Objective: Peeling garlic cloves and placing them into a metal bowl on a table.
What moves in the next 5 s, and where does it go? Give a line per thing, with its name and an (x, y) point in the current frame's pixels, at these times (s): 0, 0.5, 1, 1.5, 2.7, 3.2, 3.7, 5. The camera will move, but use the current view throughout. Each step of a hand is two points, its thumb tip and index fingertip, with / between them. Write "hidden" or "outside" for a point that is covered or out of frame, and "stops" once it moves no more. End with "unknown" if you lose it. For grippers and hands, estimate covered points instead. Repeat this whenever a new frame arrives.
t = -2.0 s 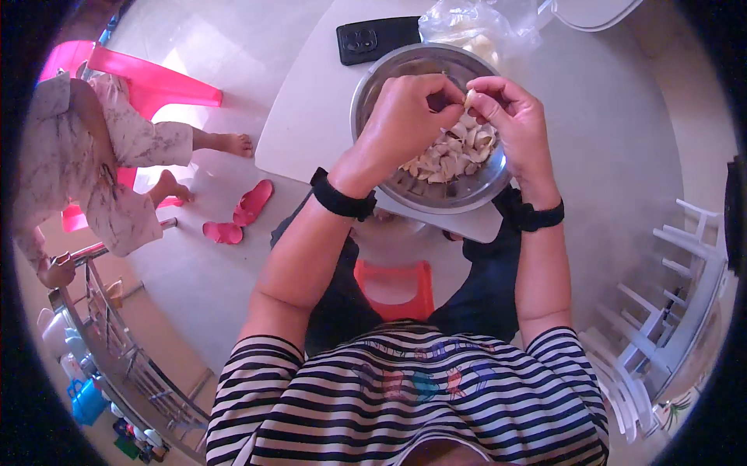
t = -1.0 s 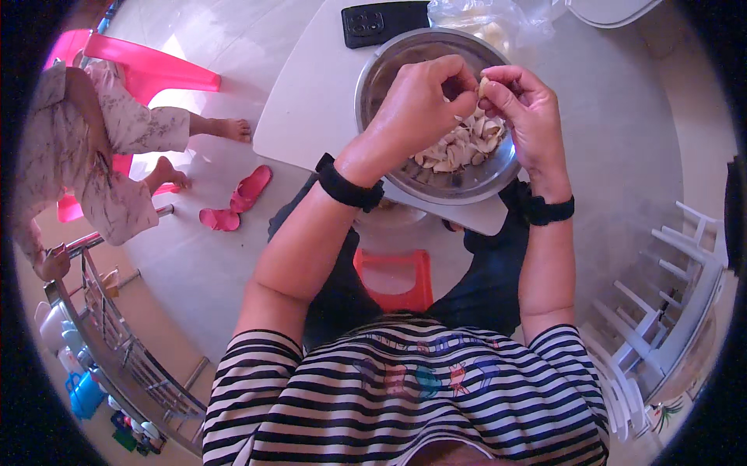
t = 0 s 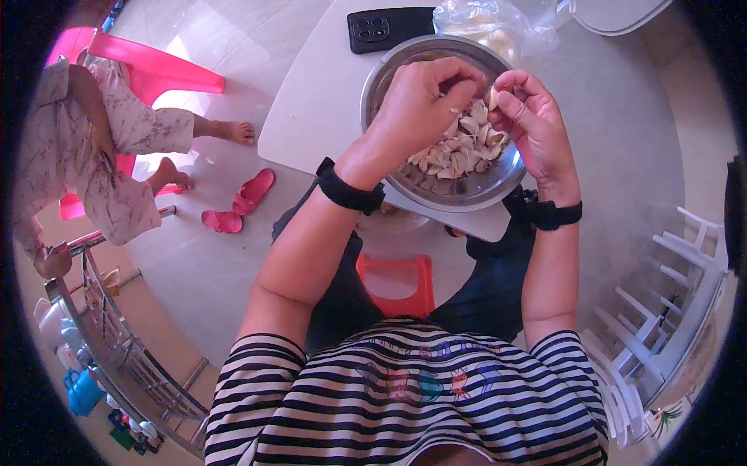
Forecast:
pale garlic clove: (493, 98) (492, 94) (486, 95) (484, 110) (489, 113) (491, 95) (494, 89) (504, 84)
left hand: (478, 91)/(478, 84) (483, 97)/(480, 85) (477, 104)/(473, 100) (477, 114)/(469, 115) (480, 118)/(468, 119) (480, 96)/(480, 91) (482, 91)/(484, 83) (493, 97)/(496, 81)
right hand: (503, 93)/(499, 85) (496, 99)/(499, 85) (488, 104)/(495, 91) (485, 117)/(490, 106) (490, 122)/(494, 106) (496, 98)/(497, 85) (494, 98)/(502, 78) (518, 91)/(504, 75)

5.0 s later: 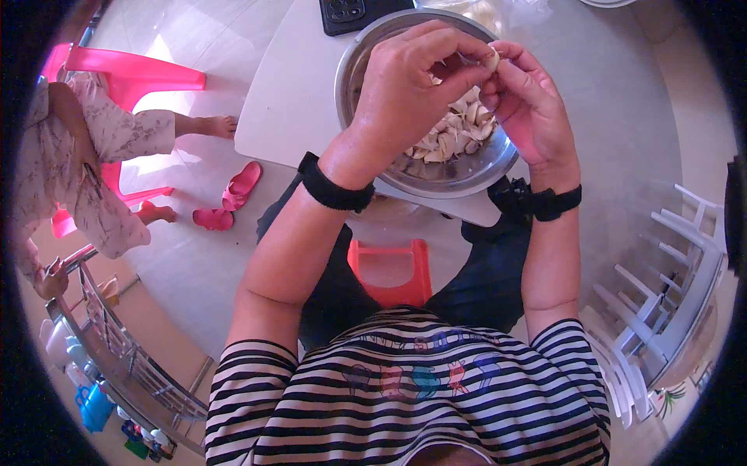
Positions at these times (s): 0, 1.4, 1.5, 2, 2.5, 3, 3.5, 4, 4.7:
pale garlic clove: (494, 57) (488, 64) (487, 66) (486, 66) (489, 65) (496, 61) (503, 57) (486, 66) (483, 84)
left hand: (482, 72)/(484, 53) (475, 73)/(475, 61) (474, 74)/(476, 63) (477, 76)/(473, 63) (476, 81)/(474, 65) (477, 82)/(475, 67) (482, 86)/(474, 69) (478, 80)/(470, 75) (470, 93)/(461, 90)
right hand: (509, 64)/(493, 47) (499, 68)/(486, 53) (499, 71)/(486, 54) (498, 67)/(484, 53) (506, 64)/(492, 52) (512, 61)/(501, 46) (520, 57)/(513, 45) (491, 66)/(490, 54) (489, 81)/(480, 68)

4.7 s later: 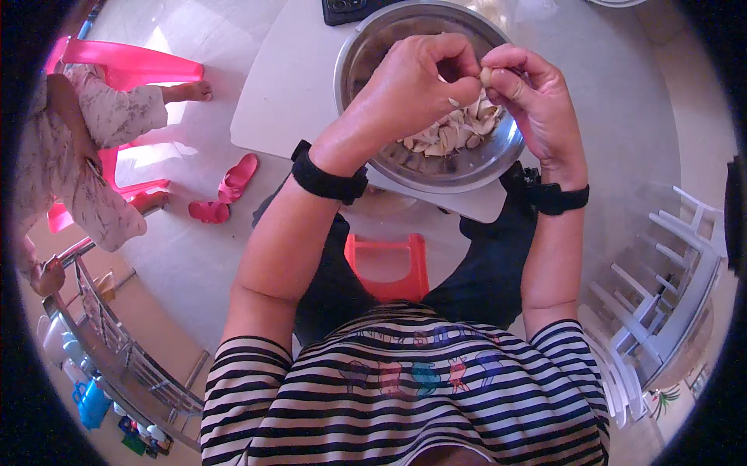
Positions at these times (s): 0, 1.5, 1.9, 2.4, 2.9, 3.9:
left hand: (473, 86)/(464, 83) (470, 72)/(458, 77) (483, 80)/(474, 73) (471, 76)/(465, 72) (468, 74)/(460, 69) (481, 68)/(490, 53)
right hand: (493, 75)/(484, 61) (501, 65)/(493, 52) (496, 63)/(493, 58) (498, 60)/(488, 54) (485, 69)/(485, 51) (505, 72)/(492, 50)

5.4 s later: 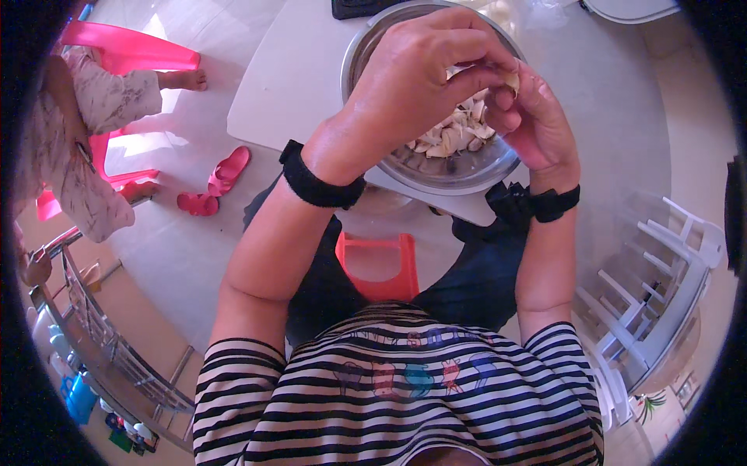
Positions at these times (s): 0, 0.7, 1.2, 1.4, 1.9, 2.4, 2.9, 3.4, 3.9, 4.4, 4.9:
pale garlic clove: (512, 82) (509, 79) (506, 74) (504, 76) (502, 73) (501, 68) (499, 76) (502, 67) (503, 67) (503, 58) (500, 67)
left hand: (496, 78)/(507, 62) (493, 72)/(503, 60) (493, 71)/(506, 58) (492, 74)/(507, 61) (494, 73)/(502, 61) (496, 69)/(505, 56) (492, 71)/(499, 65) (492, 63)/(494, 53) (496, 73)/(501, 58) (498, 79)/(503, 61) (494, 85)/(495, 68)
right hand: (527, 77)/(495, 62) (526, 77)/(494, 58) (525, 74)/(494, 58) (523, 75)/(493, 59) (523, 74)/(491, 58) (521, 73)/(493, 57) (517, 75)/(491, 60) (516, 69)/(496, 53) (516, 67)/(498, 53) (511, 63)/(495, 51) (509, 68)/(495, 57)

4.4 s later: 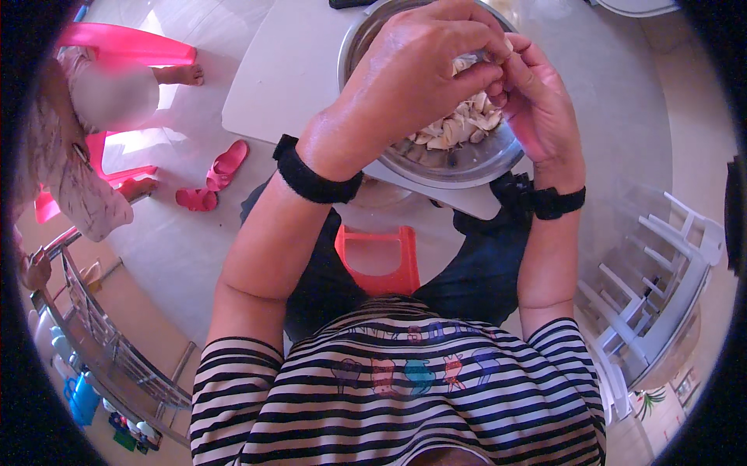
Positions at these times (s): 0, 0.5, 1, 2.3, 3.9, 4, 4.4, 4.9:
pale garlic clove: (508, 47) (504, 56) (503, 54) (502, 52) (502, 54) (504, 52) (487, 57) (495, 58)
left hand: (503, 68)/(507, 50) (498, 74)/(499, 56) (495, 63)/(493, 48) (490, 56)/(485, 45) (479, 69)/(477, 65) (483, 68)/(481, 64) (475, 68)/(471, 65) (482, 71)/(479, 67)
right hand: (516, 52)/(498, 39) (513, 57)/(498, 46) (517, 53)/(502, 44) (508, 50)/(497, 41) (506, 55)/(505, 47) (509, 53)/(507, 45) (489, 58)/(493, 49) (502, 56)/(502, 49)

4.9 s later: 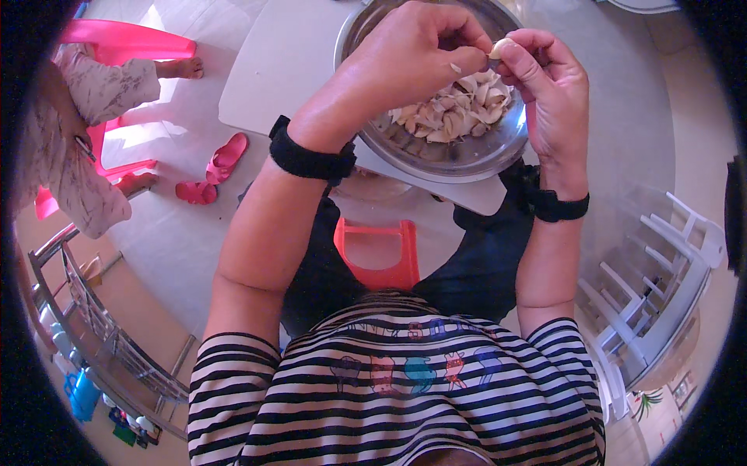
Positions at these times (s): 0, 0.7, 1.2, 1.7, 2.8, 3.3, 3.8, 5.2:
left hand: (485, 62)/(482, 58) (482, 65)/(470, 57) (479, 68)/(467, 59) (478, 52)/(469, 54) (480, 47)/(472, 40) (476, 56)/(467, 54) (479, 42)/(473, 47) (486, 50)/(481, 35)
right hand: (506, 47)/(507, 40) (502, 47)/(500, 38) (496, 54)/(501, 43) (499, 52)/(501, 38) (497, 54)/(509, 38) (493, 65)/(495, 48) (518, 58)/(518, 41) (502, 55)/(507, 37)

